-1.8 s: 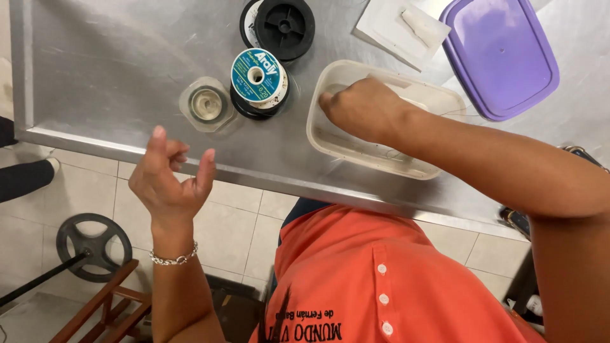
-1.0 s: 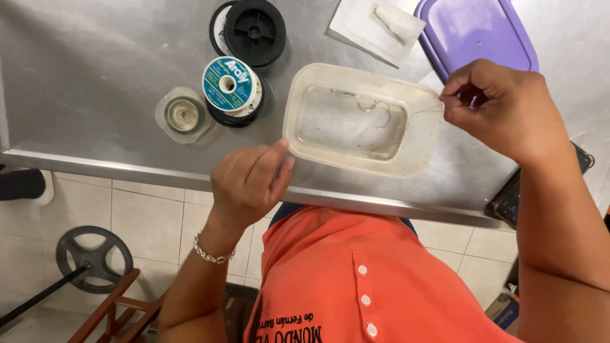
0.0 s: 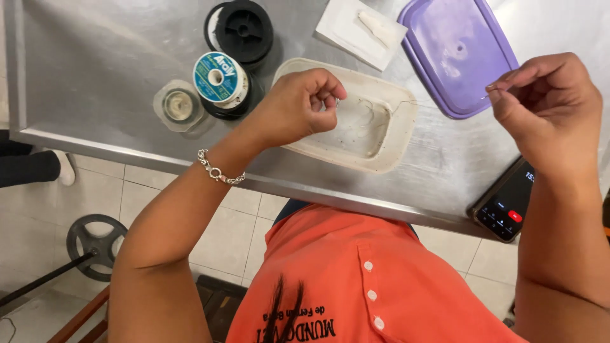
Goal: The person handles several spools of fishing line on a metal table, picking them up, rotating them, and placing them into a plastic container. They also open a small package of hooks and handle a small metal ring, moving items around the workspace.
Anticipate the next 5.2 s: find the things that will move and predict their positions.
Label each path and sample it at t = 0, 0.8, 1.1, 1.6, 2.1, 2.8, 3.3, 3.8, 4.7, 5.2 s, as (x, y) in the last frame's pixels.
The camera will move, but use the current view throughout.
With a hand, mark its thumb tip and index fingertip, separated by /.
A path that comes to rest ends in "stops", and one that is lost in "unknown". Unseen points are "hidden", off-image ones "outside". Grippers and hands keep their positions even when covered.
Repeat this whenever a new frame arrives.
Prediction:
bunch of curved metal hooks: (338, 100) (246, 105) (239, 95) (243, 77) (164, 52) (202, 149) (235, 146) (240, 102) (229, 86) (235, 98)
curved hook with thin line: (488, 91) (250, 112) (239, 100) (243, 80) hidden hidden hidden hidden hidden hidden
left hand: (330, 115)/(339, 104) (249, 116)/(224, 58) (236, 106)/(208, 58) (244, 84)/(249, 76) (159, 53)/(168, 52) (203, 156)/(198, 156) (235, 153)/(234, 152) (247, 109)/(246, 110) (235, 96)/(240, 97) (240, 106)/(243, 104)
right hand: (489, 92)/(513, 83) (260, 118)/(265, 109) (249, 101)/(261, 99) (264, 80)/(264, 95) (332, 13)/(331, 9) (384, 123)/(385, 126) (352, 114)/(363, 112) (300, 89)/(302, 90) (279, 90)/(284, 85) (249, 86)/(238, 94)

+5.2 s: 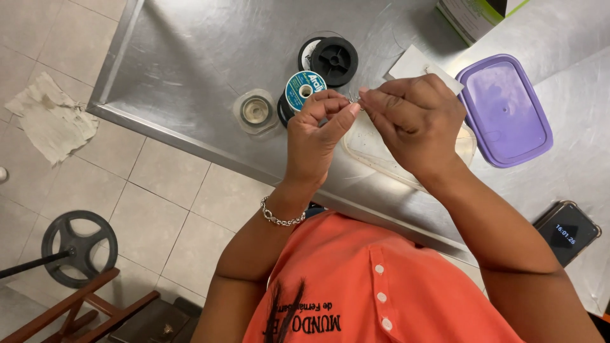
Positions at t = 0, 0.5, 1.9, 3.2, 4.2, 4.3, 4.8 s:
bunch of curved metal hooks: (352, 101) (348, 101) (186, 113) (267, 122) (294, 122) (300, 124) (317, 120)
left hand: (354, 108)/(353, 108) (350, 108)/(350, 111) (189, 119)/(185, 118) (269, 127)/(268, 126) (304, 127)/(303, 127) (306, 127)/(306, 126) (325, 125)/(324, 123)
right hand: (368, 93)/(362, 97) (371, 100)/(355, 98) (450, 91)/(458, 92) (351, 69)/(347, 59) (309, 122)/(310, 119) (313, 122)/(316, 121) (333, 125)/(331, 129)

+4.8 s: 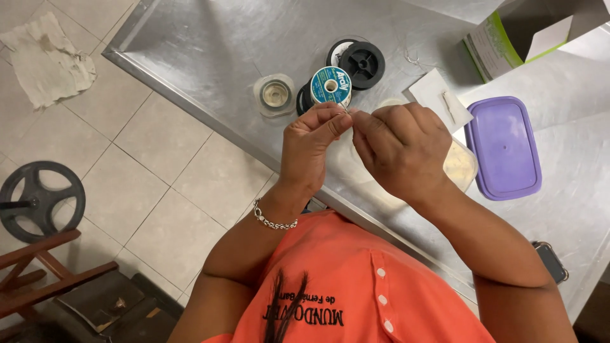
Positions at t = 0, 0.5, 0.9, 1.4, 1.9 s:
translucent plastic container: (412, 160) (412, 160) (412, 160) (412, 146) (409, 156)
bunch of curved metal hooks: (344, 109) (365, 96) (328, 134) (333, 146) (333, 146)
left hand: (351, 116)/(349, 114) (365, 102)/(367, 102) (324, 140)/(321, 140) (340, 131)/(344, 129) (394, 172)/(397, 165)
right hand: (363, 115)/(360, 119) (374, 99)/(376, 111) (413, 111)/(419, 97) (446, 132)/(451, 127) (452, 151)/(459, 145)

